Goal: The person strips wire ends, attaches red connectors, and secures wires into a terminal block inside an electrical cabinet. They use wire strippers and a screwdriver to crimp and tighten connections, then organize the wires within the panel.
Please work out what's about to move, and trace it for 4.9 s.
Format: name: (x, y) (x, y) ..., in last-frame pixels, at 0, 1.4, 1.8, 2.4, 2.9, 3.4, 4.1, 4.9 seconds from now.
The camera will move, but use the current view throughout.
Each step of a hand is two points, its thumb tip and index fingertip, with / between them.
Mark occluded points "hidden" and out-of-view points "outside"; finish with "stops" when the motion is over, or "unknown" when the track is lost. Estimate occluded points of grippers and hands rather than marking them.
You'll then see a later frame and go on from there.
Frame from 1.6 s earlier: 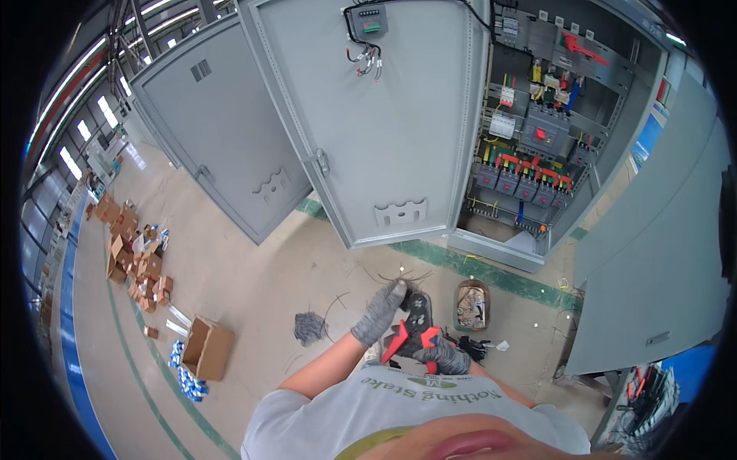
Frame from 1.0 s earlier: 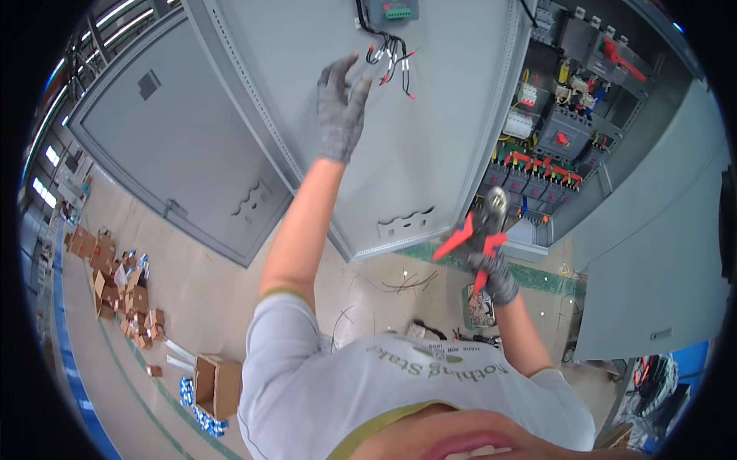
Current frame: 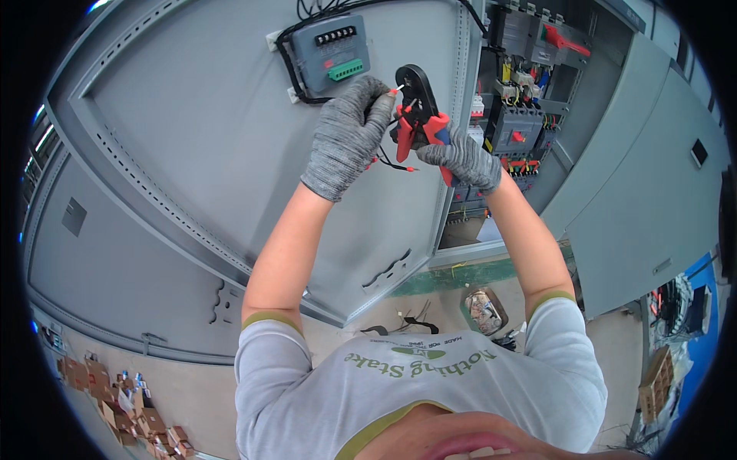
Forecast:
red and blue handled crimping pliers: (421, 117) (418, 113) (412, 104) (406, 99) (480, 141) (472, 204) (458, 177) (446, 165)
bundle of black wires with red ferrules: (386, 144) (381, 137) (366, 144) (360, 147) (359, 144) (355, 139) (355, 128) (349, 127)
left hand: (392, 98)/(385, 101) (393, 100)/(386, 99) (383, 90)/(391, 93) (379, 89)/(389, 94) (323, 141)/(325, 122) (391, 181)/(394, 156) (419, 152)/(418, 146) (428, 144)/(422, 136)
right hand: (419, 157)/(410, 127) (410, 143)/(411, 109) (416, 129)/(400, 88) (408, 118)/(402, 94) (457, 164)/(464, 126) (456, 231)/(457, 195) (444, 208)/(445, 177) (435, 194)/(438, 170)

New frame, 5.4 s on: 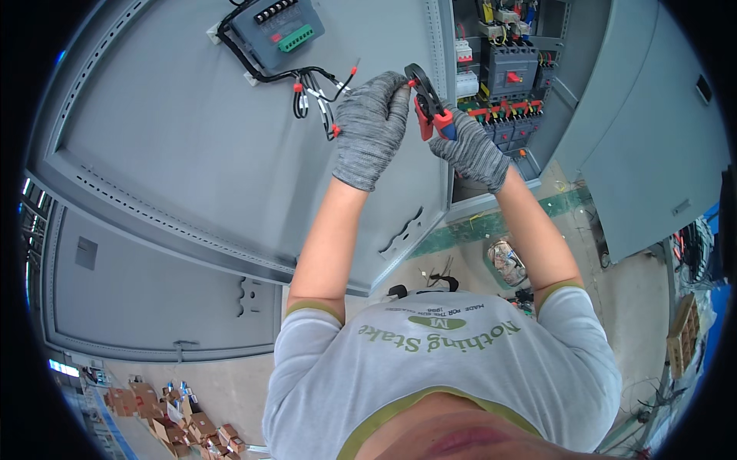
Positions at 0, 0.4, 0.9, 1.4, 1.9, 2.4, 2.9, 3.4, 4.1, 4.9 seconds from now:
red and blue handled crimping pliers: (431, 106) (435, 105) (422, 96) (411, 72) (413, 78) (491, 215) (474, 251) (456, 240) (307, 150) (304, 125)
left hand: (404, 89)/(401, 83) (410, 85)/(405, 83) (398, 79)/(400, 80) (387, 68)/(397, 79) (391, 72)/(399, 79) (414, 201)/(403, 174) (464, 269)/(458, 267) (463, 258)/(446, 241) (328, 116)/(324, 106) (334, 82)/(330, 71)
right hand: (431, 145)/(433, 107) (434, 135)/(438, 105) (422, 123)/(417, 90) (418, 84)/(404, 47) (419, 93)/(412, 58) (485, 232)/(480, 220) (477, 266)/(469, 260) (463, 263)/(462, 252) (336, 90)/(337, 103) (429, 116)/(402, 136)

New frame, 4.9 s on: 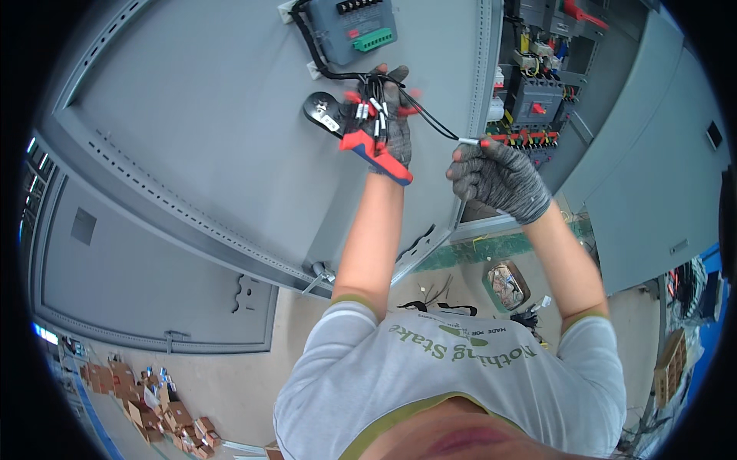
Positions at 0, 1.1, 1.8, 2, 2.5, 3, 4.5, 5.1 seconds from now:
red and blue handled crimping pliers: (352, 129) (325, 120) (326, 130) (325, 131) (332, 130) (325, 128) (334, 124) (340, 131)
bundle of black wires with red ferrules: (391, 106) (391, 96) (386, 108) (387, 111) (396, 114) (386, 116) (398, 122) (394, 111)
left hand: (390, 91)/(386, 79) (368, 82)/(374, 71) (368, 80)/(370, 69) (373, 84)/(369, 72) (388, 106)/(370, 68) (379, 84)/(365, 66) (353, 89)/(369, 71) (375, 88)/(366, 73)
right hand: (484, 142)/(455, 157) (390, 91)/(378, 111) (391, 97)/(379, 112) (399, 123)/(383, 137) (411, 121)/(388, 128) (399, 132)/(376, 146) (430, 139)/(405, 146) (390, 97)/(383, 108)

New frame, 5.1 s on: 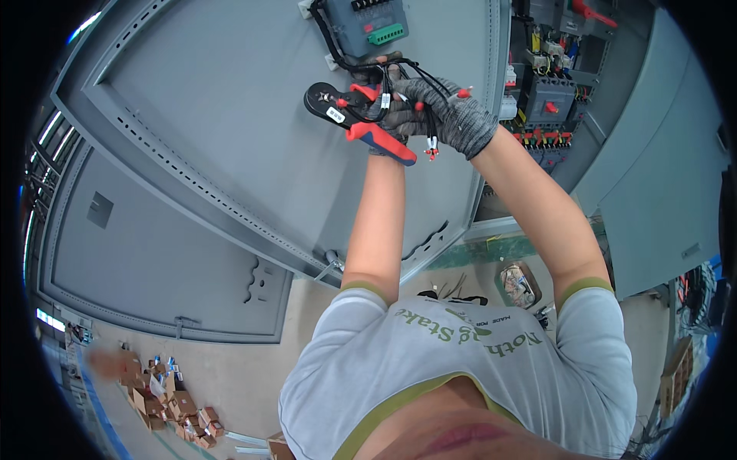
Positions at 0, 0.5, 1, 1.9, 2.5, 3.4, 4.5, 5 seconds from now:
bundle of black wires with red ferrules: (403, 94) (407, 92) (420, 95) (425, 106) (425, 110) (422, 114) (417, 106) (420, 98)
left hand: (388, 76)/(379, 63) (380, 78)/(389, 60) (385, 86)/(387, 67) (396, 104)/(395, 85) (397, 112)/(394, 93) (393, 132)/(387, 114) (398, 122)/(391, 110) (397, 114)/(387, 103)
right hand: (400, 84)/(395, 94) (406, 79)/(387, 95) (403, 86)/(392, 98) (409, 116)/(390, 127) (415, 127)/(391, 148) (390, 140)/(375, 164) (396, 114)/(378, 137) (413, 148)/(383, 170)

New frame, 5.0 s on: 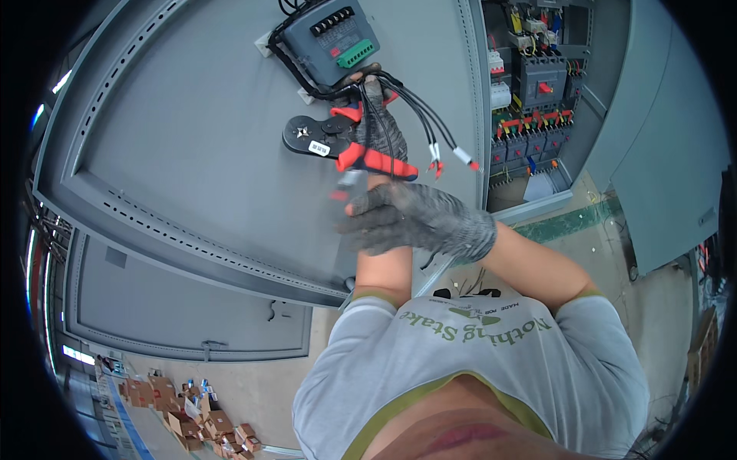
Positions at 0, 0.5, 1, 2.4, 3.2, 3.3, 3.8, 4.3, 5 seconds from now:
red and blue handled crimping pliers: (340, 139) (354, 145) (354, 138) (540, 342) (528, 289) stops
bundle of black wires with red ferrules: (400, 121) (397, 122) (396, 128) (328, 102) hidden hidden hidden hidden hidden
left hand: (381, 139)/(370, 128) (382, 83)/(371, 74) (379, 89)/(360, 77) (498, 337)/(497, 330) (492, 328)/(491, 325) (492, 327)/(491, 325) (497, 324)/(495, 322) (501, 322)/(499, 320) (503, 317)/(502, 316)
right hand: (396, 182)/(371, 207) (435, 118)/(421, 151) (461, 121)/(417, 163) (542, 351)/(540, 357) (529, 290)/(528, 294) (530, 295)/(529, 297) (521, 336)/(519, 337) (553, 304)/(553, 305) (523, 316)/(524, 323)

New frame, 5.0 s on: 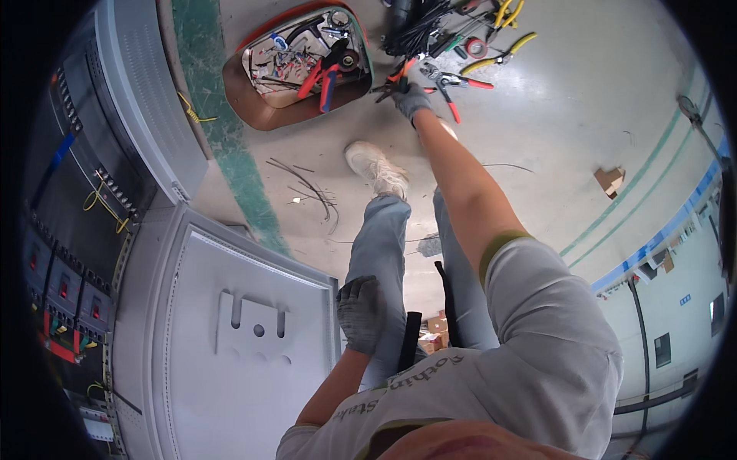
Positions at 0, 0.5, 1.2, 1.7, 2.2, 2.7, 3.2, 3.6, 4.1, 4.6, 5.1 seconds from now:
left hand: (380, 292)/(377, 284) (383, 294)/(378, 284) (384, 294)/(380, 285) (380, 294)/(378, 285) (380, 292)/(375, 284) (378, 292)/(374, 285) (366, 286)/(362, 278) (390, 297)/(384, 287) outside outside outside
right hand: (393, 95)/(407, 89) (394, 93)/(407, 89) (338, 118)/(326, 99) (375, 105)/(369, 96) (446, 74)/(446, 77) (439, 44)/(440, 40) outside (459, 101)/(457, 100) outside outside outside

